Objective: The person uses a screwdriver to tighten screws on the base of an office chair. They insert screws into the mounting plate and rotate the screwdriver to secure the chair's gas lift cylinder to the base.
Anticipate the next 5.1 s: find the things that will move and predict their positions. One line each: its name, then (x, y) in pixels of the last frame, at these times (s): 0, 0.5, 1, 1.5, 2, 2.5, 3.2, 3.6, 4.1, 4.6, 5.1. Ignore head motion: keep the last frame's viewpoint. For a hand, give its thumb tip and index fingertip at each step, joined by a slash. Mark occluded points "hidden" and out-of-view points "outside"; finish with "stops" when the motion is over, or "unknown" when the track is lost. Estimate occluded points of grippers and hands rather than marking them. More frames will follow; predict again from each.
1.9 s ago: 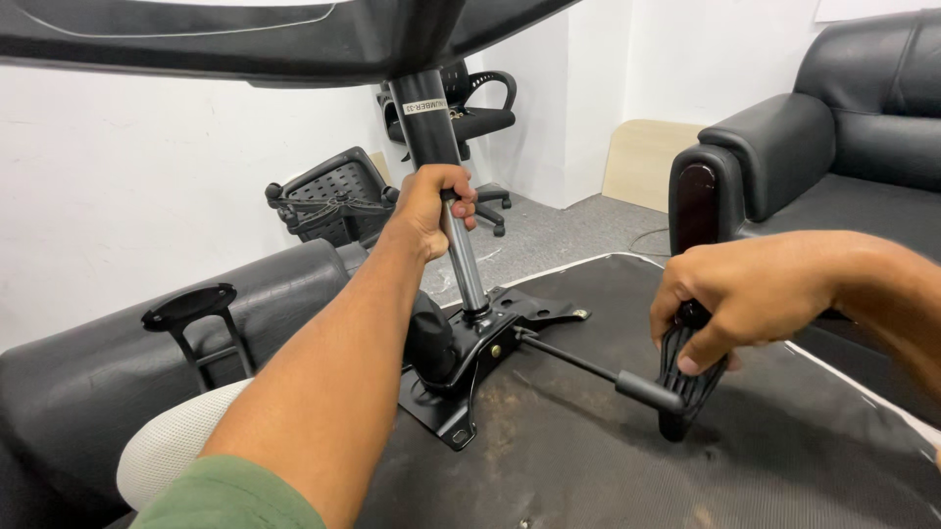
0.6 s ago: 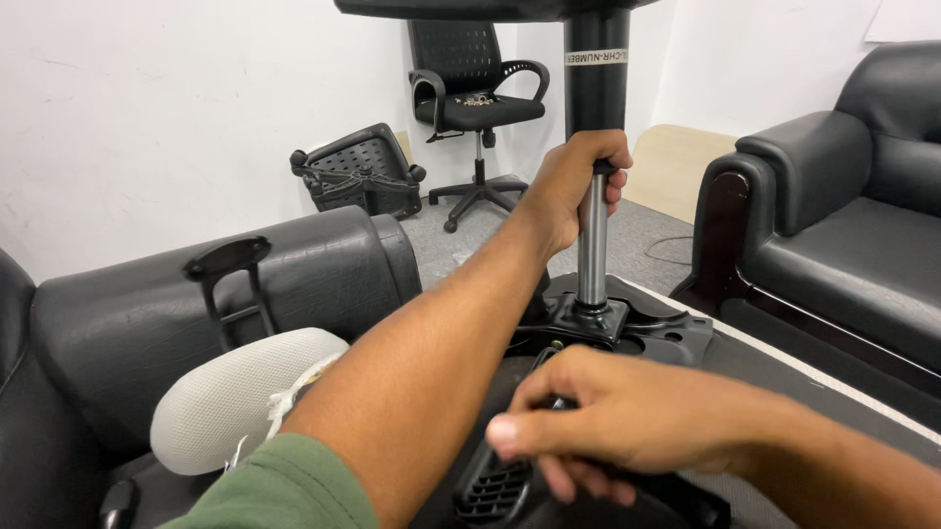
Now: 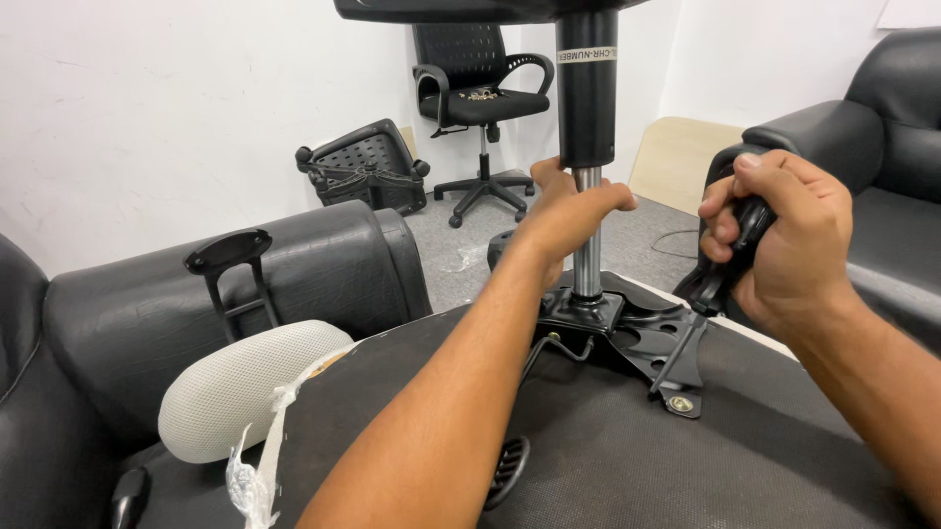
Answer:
black-handled screwdriver: (720, 276) (731, 275) (713, 288) (705, 291) (700, 294) (690, 295) (691, 294) (674, 297) (697, 291) stops
left hand: (631, 200)/(565, 165) (663, 270)/(641, 258) (669, 410)/(687, 396) (667, 415)/(682, 400) (666, 411)/(675, 401) (666, 413)/(674, 402) (666, 412)/(671, 404) (664, 410)/(668, 402) (662, 407)/(672, 400) (662, 411)/(671, 404) (668, 423)/(667, 408)
right hand: (746, 156)/(741, 187) (757, 175)/(741, 134) (735, 200)/(712, 164) (742, 212)/(700, 166) (724, 220)/(693, 171) (685, 231)/(685, 177) (676, 223)/(706, 184) (659, 241)/(658, 187) (695, 223)/(692, 176) (729, 220)/(701, 175) (730, 214)/(702, 174)

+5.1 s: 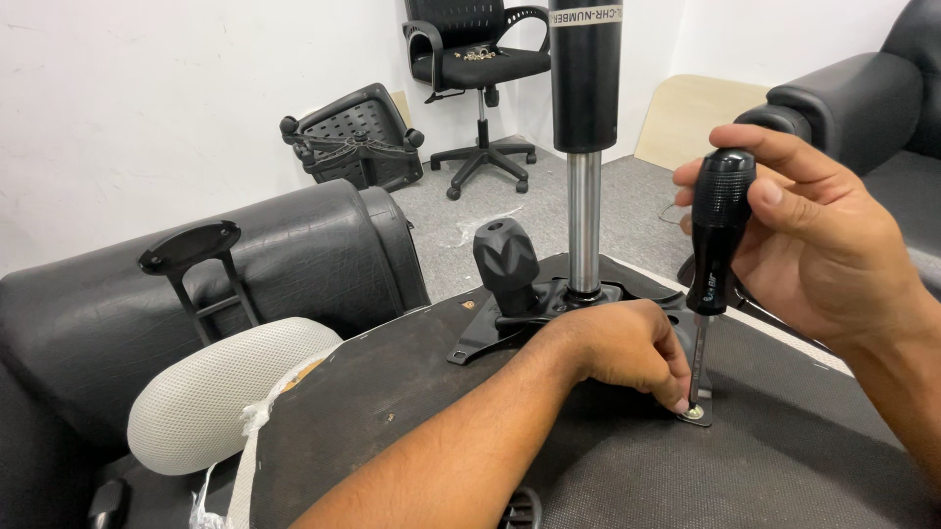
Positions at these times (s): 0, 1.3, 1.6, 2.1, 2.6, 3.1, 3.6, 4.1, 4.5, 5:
black-handled screwdriver: (712, 276) (711, 271) (704, 274) (710, 273) (703, 277) (689, 275) stops
right hand: (755, 184)/(722, 137) (759, 168)/(730, 114) (739, 181)/(720, 127) (763, 169)/(723, 133) (722, 190)/(703, 143) (691, 200)/(679, 147) (705, 207)/(688, 148) (705, 205)/(689, 147) (698, 207)/(687, 149) (677, 218)/(669, 153)

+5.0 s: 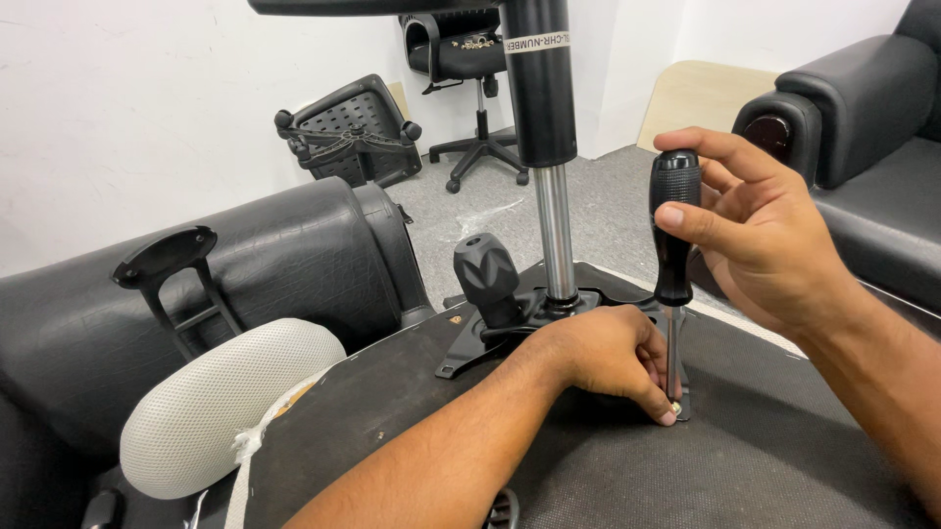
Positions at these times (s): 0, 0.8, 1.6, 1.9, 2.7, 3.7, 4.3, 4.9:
left hand: (666, 425)/(667, 394) (665, 424)/(666, 394) (663, 424)/(665, 395) (662, 422)/(663, 395) (662, 422)/(663, 395) (653, 426)/(647, 396) (654, 425)/(649, 394) (656, 423)/(662, 392)
right hand: (667, 220)/(659, 153) (663, 222)/(655, 152) (678, 203)/(670, 143) (701, 191)/(680, 135) (709, 177)/(680, 136) (691, 193)/(678, 140) (701, 177)/(691, 133) (716, 180)/(686, 135)

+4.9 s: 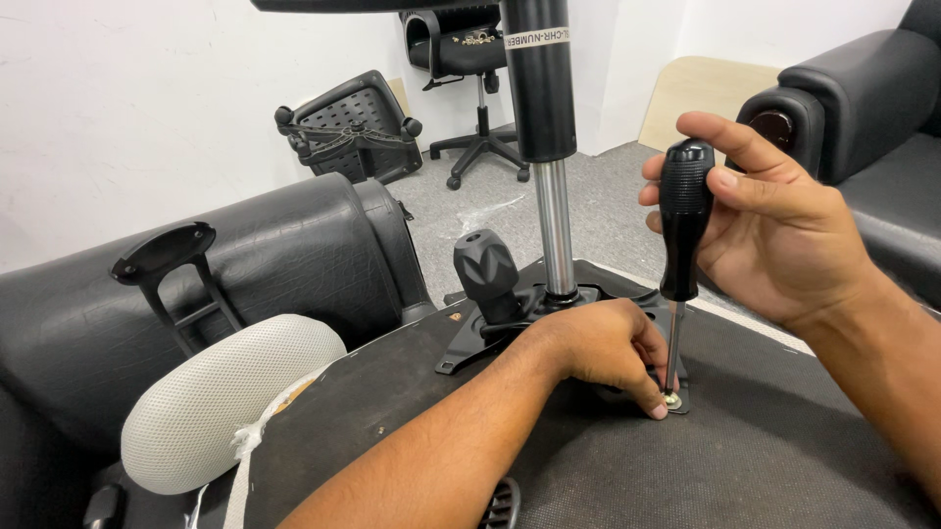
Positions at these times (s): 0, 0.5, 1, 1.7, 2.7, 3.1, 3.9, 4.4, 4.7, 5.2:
right hand: (720, 176)/(690, 130) (713, 185)/(687, 133) (724, 175)/(696, 127) (727, 179)/(694, 137) (733, 167)/(691, 135) (711, 172)/(684, 128) (721, 168)/(686, 134) (704, 174)/(678, 127) (705, 166)/(672, 128) (701, 172)/(671, 132)

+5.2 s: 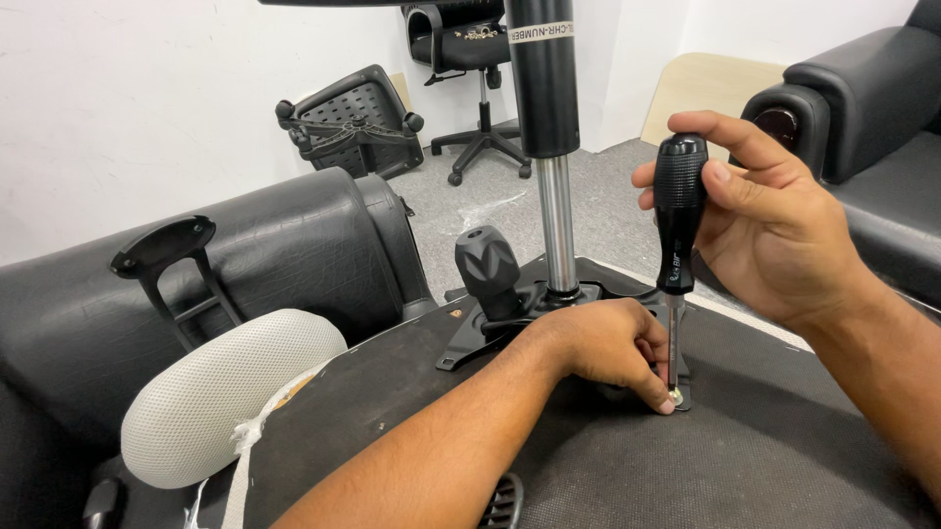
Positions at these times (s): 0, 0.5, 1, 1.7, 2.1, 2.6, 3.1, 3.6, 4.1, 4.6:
right hand: (708, 169)/(677, 129) (703, 171)/(665, 128) (709, 174)/(675, 123) (703, 179)/(678, 127) (722, 175)/(678, 131) (712, 175)/(674, 129) (736, 162)/(668, 133) (737, 166)/(690, 142) (724, 177)/(684, 127) (742, 165)/(693, 132)

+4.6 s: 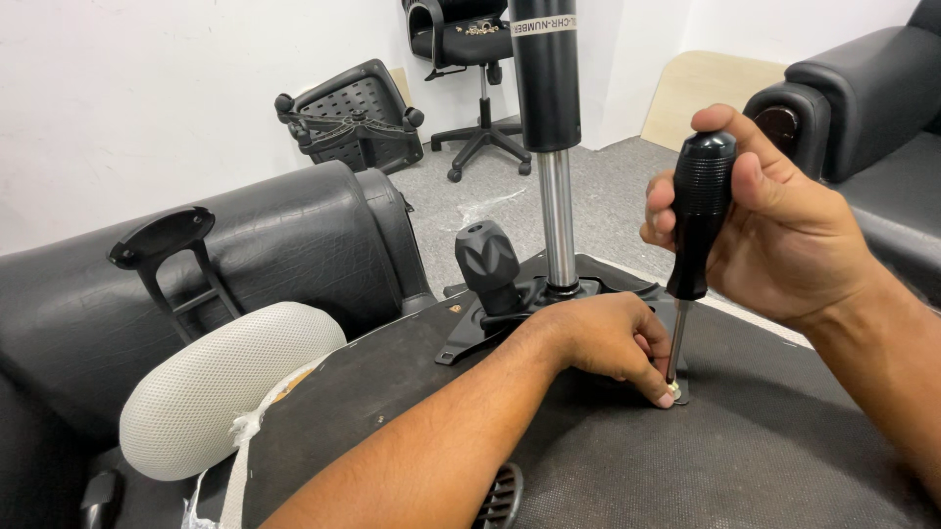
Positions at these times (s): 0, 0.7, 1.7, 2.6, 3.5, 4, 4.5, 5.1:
right hand: (748, 161)/(699, 128) (738, 169)/(676, 124) (743, 166)/(695, 117) (737, 148)/(691, 118) (744, 144)/(708, 104) (730, 150)/(695, 112) (741, 133)/(695, 108) (746, 132)/(709, 104)

